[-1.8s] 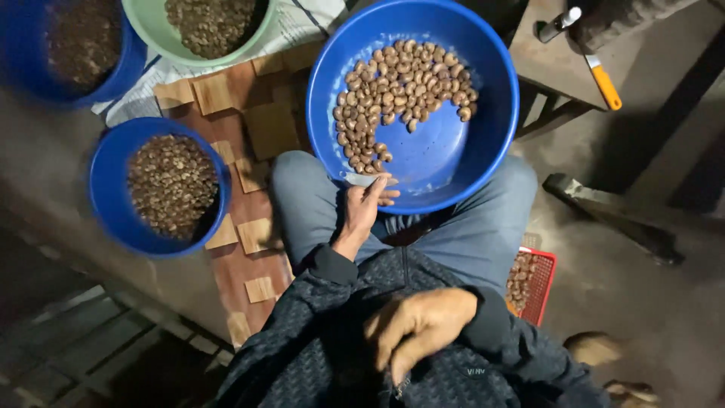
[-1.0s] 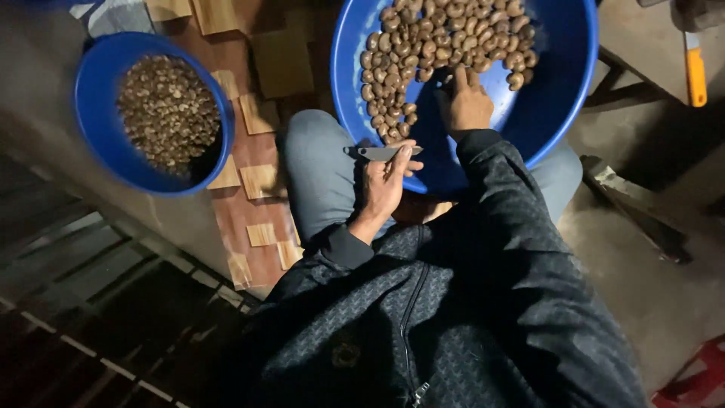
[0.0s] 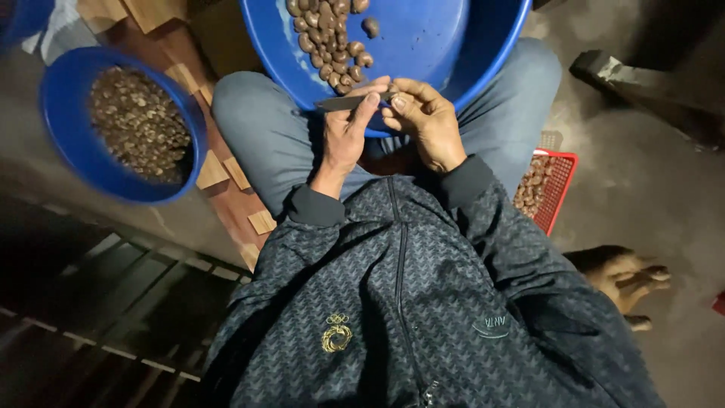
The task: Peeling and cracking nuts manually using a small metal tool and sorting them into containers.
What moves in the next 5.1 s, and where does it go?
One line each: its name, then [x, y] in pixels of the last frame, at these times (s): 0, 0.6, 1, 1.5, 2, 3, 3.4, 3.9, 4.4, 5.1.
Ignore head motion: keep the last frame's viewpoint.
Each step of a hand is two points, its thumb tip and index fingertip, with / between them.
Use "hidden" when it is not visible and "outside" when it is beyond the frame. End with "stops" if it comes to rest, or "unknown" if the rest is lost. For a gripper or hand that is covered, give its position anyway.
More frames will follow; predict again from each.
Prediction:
small flat metal knife: [351, 102] [351, 107] [354, 108] [359, 107] [357, 108] [353, 106] [353, 106] [341, 96] [309, 101] [300, 84]
left hand: [375, 97]/[386, 87] [376, 102]/[386, 92] [377, 102]/[385, 91] [382, 100]/[388, 91] [383, 102]/[391, 96] [378, 103]/[385, 90] [374, 102]/[381, 91] [362, 94]/[372, 86] [325, 91]/[337, 77] [312, 74]/[328, 59]
right hand: [397, 100]/[397, 84] [397, 98]/[397, 81] [401, 97]/[398, 80] [399, 100]/[399, 82] [390, 108]/[395, 86] [401, 101]/[392, 79] [415, 103]/[401, 83] [575, 161]/[568, 159] [583, 122]/[589, 109] [353, 33]/[352, 11]

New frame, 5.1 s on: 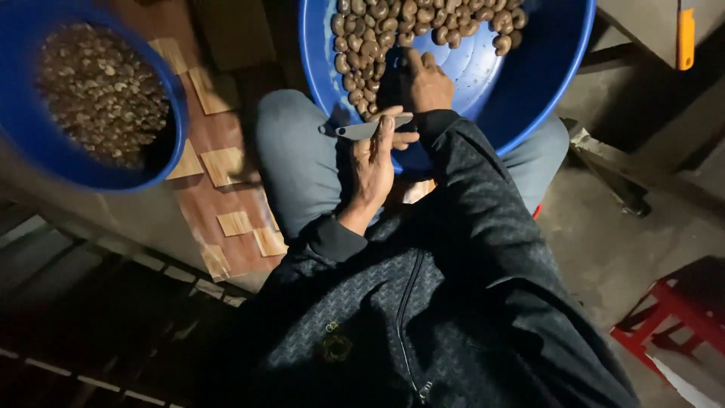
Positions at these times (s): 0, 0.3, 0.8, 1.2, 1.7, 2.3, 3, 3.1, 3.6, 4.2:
small flat metal knife: [369, 128] [373, 128] [435, 165] [436, 165] [431, 168] [432, 166] [434, 166] [435, 171] [433, 164] [431, 164]
brown cashew nut: [433, 80] [431, 77] [470, 158] [468, 164] [465, 165] [467, 164] [468, 162] [469, 162] [471, 160] [465, 165]
left hand: [389, 125]/[402, 110] [394, 123]/[406, 110] [452, 167]/[461, 161] [455, 168]/[462, 159] [454, 170]/[462, 161] [452, 169]/[460, 159] [453, 169]/[462, 160] [458, 173]/[468, 165] [453, 168]/[462, 157] [451, 168]/[460, 160]
right hand: [404, 72]/[410, 52] [425, 94]/[431, 68] [473, 171]/[464, 141] [475, 172]/[461, 147] [467, 172]/[455, 146] [467, 172]/[454, 148] [468, 171]/[458, 147] [470, 169]/[457, 149] [477, 170]/[466, 141] [459, 176]/[465, 146]

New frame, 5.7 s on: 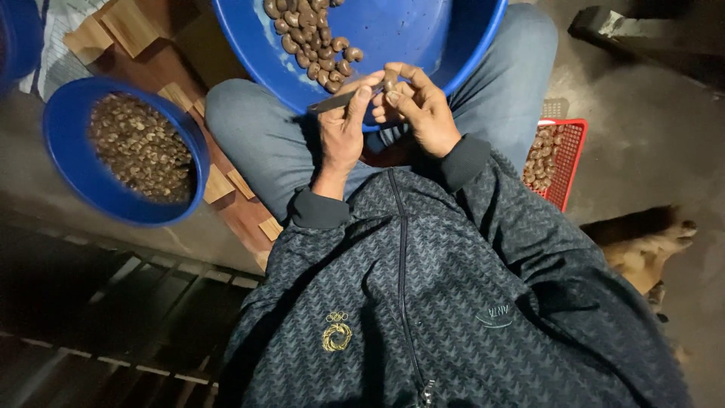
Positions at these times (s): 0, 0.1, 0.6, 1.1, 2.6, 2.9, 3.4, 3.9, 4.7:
small flat metal knife: [344, 99] [346, 99] [343, 99] [343, 100] [356, 105] [353, 104] [345, 98] [346, 102] [326, 90]
left hand: [367, 94]/[375, 82] [364, 94]/[373, 80] [365, 94]/[377, 83] [366, 95]/[378, 81] [376, 98]/[381, 84] [373, 99]/[380, 87] [368, 96]/[376, 84] [368, 96]/[377, 86] [339, 87]/[352, 72]
right hand: [393, 96]/[388, 67] [393, 96]/[387, 69] [399, 95]/[384, 70] [401, 93]/[383, 70] [395, 93]/[379, 72] [394, 96]/[378, 71] [393, 96]/[379, 71] [400, 92]/[382, 69] [576, 140]/[573, 142]

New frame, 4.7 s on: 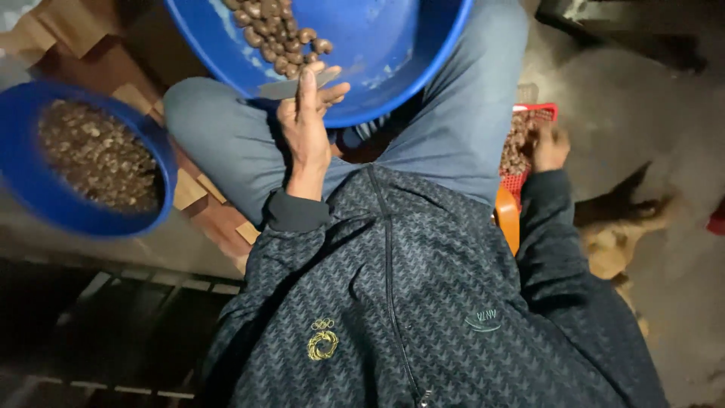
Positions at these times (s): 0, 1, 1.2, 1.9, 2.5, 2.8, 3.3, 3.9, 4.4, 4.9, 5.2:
small flat metal knife: [294, 86] [256, 92] [264, 90] [278, 93] [325, 100] [324, 102] [317, 101] stops
brown cashew nut: hidden hidden hidden [337, 66] [372, 75] [370, 79] [365, 83] stops
left hand: [308, 82]/[321, 67] [265, 75]/[271, 50] [266, 65]/[281, 43] [288, 76]/[303, 59] [348, 90]/[360, 80] [345, 91]/[357, 81] [339, 90]/[350, 80] [331, 86]/[345, 75] stops
right hand: [545, 123]/[543, 125] [338, 56]/[321, 31] [335, 55]/[323, 37] [338, 69]/[327, 52] [360, 93]/[363, 58] [359, 97]/[360, 61] [355, 102]/[355, 67] [350, 102]/[350, 66] [354, 98]/[353, 63] [362, 92]/[360, 65] [361, 93]/[360, 64]

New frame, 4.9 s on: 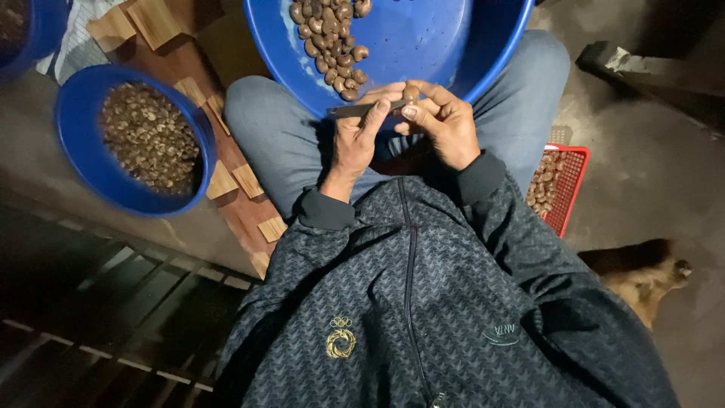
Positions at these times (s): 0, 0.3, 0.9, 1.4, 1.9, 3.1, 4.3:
right hand: [407, 109]/[410, 83] [407, 110]/[410, 82] [404, 116]/[410, 83] [403, 118]/[408, 86] [404, 121]/[408, 87] [398, 119]/[406, 97] [412, 106]/[407, 103]

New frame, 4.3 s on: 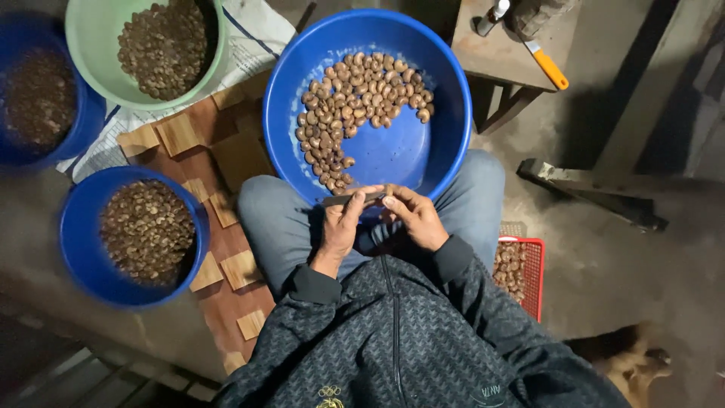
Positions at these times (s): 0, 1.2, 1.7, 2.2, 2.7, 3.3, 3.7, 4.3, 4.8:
small flat metal knife: [352, 198] [349, 197] [346, 199] [343, 197] [346, 199] [330, 194] [332, 197] [284, 184] [296, 179]
brown cashew nut: [390, 192] [384, 189] [383, 191] [381, 194] [383, 190] [510, 181] hidden hidden hidden
left hand: [363, 191]/[377, 187] [367, 191]/[376, 187] [364, 194]/[373, 190] [357, 193]/[369, 188] [362, 196]/[370, 190] [339, 189]/[351, 182] [341, 193]/[351, 185] [290, 181]/[305, 167] [306, 173]/[319, 165]
right hand: [384, 198]/[380, 195] [381, 196]/[376, 186] [385, 198]/[379, 190] [381, 202]/[376, 186] [387, 200]/[378, 185] [511, 190]/[507, 176] [523, 262]/[523, 261] [492, 172]/[495, 159] [351, 170]/[344, 159]

